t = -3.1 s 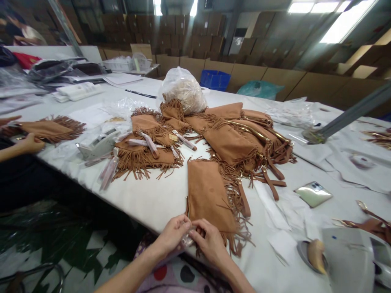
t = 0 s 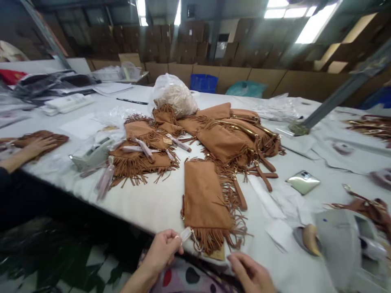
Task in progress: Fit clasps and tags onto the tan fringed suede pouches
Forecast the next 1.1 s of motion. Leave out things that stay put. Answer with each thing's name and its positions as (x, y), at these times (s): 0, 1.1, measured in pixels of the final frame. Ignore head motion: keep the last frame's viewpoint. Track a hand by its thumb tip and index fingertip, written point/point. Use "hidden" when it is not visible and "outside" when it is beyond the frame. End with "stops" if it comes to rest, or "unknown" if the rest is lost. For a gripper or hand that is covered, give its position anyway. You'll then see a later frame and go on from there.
plastic-wrapped strap with clasp: (182, 238) (184, 246)

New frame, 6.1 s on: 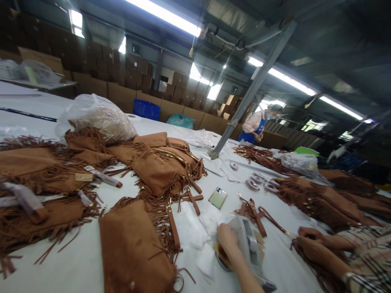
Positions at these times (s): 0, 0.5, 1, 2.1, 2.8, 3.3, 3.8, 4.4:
tan fringed suede pouch: (134, 248) (134, 248) hidden (138, 241) stops
small white tissue wrapper: hidden hidden (133, 291) (140, 277) (135, 283) (135, 291) (149, 271) (146, 271)
right hand: (220, 227)/(220, 229) (213, 226)/(212, 225) outside (130, 290)/outside outside outside (145, 269)/(147, 270) (143, 265)/(144, 271)

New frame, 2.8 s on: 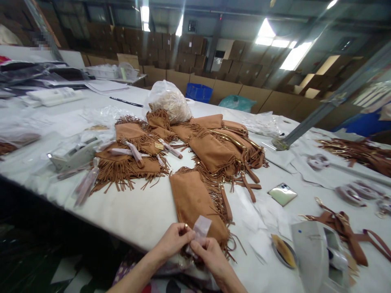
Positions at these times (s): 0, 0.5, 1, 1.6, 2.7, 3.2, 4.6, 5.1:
plastic-wrapped strap with clasp: hidden hidden hidden hidden hidden hidden (180, 260) (176, 269)
small white tissue wrapper: (200, 231) (200, 237) (210, 228) (208, 227) (201, 228) (174, 259) hidden hidden
left hand: (196, 232)/(191, 238) (195, 234)/(191, 236) (192, 235)/(190, 245) (194, 238)/(196, 243) (189, 239)/(191, 226) (174, 229)/(175, 249) (186, 240)/(187, 239) (184, 236)/(182, 232)
right hand: (191, 240)/(198, 256) (195, 235)/(194, 247) (207, 225)/(208, 228) (206, 222)/(206, 227) (189, 231)/(190, 236) (186, 247)/(178, 238) (192, 249)/(188, 246) (191, 249)/(188, 250)

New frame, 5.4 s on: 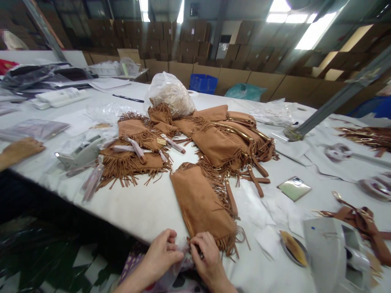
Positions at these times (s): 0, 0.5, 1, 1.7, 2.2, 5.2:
plastic-wrapped strap with clasp: (173, 270) (182, 253) (173, 251) (180, 238) (179, 236) (180, 241)
left hand: (179, 253)/(178, 238) (187, 237)/(185, 243) (189, 236)/(183, 228) (186, 243)/(184, 237) (181, 241)/(179, 246) (185, 236)/(181, 250)
right hand: (195, 243)/(192, 245) (195, 243)/(192, 246) (193, 246)/(192, 234) (187, 238)/(187, 242) (186, 235)/(184, 236) (233, 265)/(230, 274)

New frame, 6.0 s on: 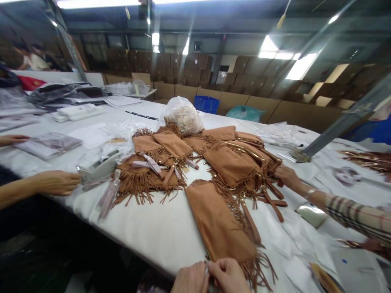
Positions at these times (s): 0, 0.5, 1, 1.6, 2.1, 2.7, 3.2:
plastic-wrapped strap with clasp: (206, 273) hidden hidden (203, 270) (200, 275) (195, 282) (191, 291)

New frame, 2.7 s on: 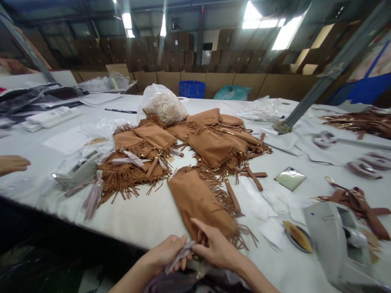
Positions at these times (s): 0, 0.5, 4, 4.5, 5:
tan fringed suede pouch: (199, 204) (200, 210) (158, 198) (158, 198) (176, 208)
plastic-wrapped strap with clasp: (180, 256) (175, 264) hidden hidden (179, 266)
left hand: (189, 232)/(191, 257) (195, 236)/(191, 257) unknown
right hand: (199, 242)/(191, 222) (221, 229)/(217, 222) unknown

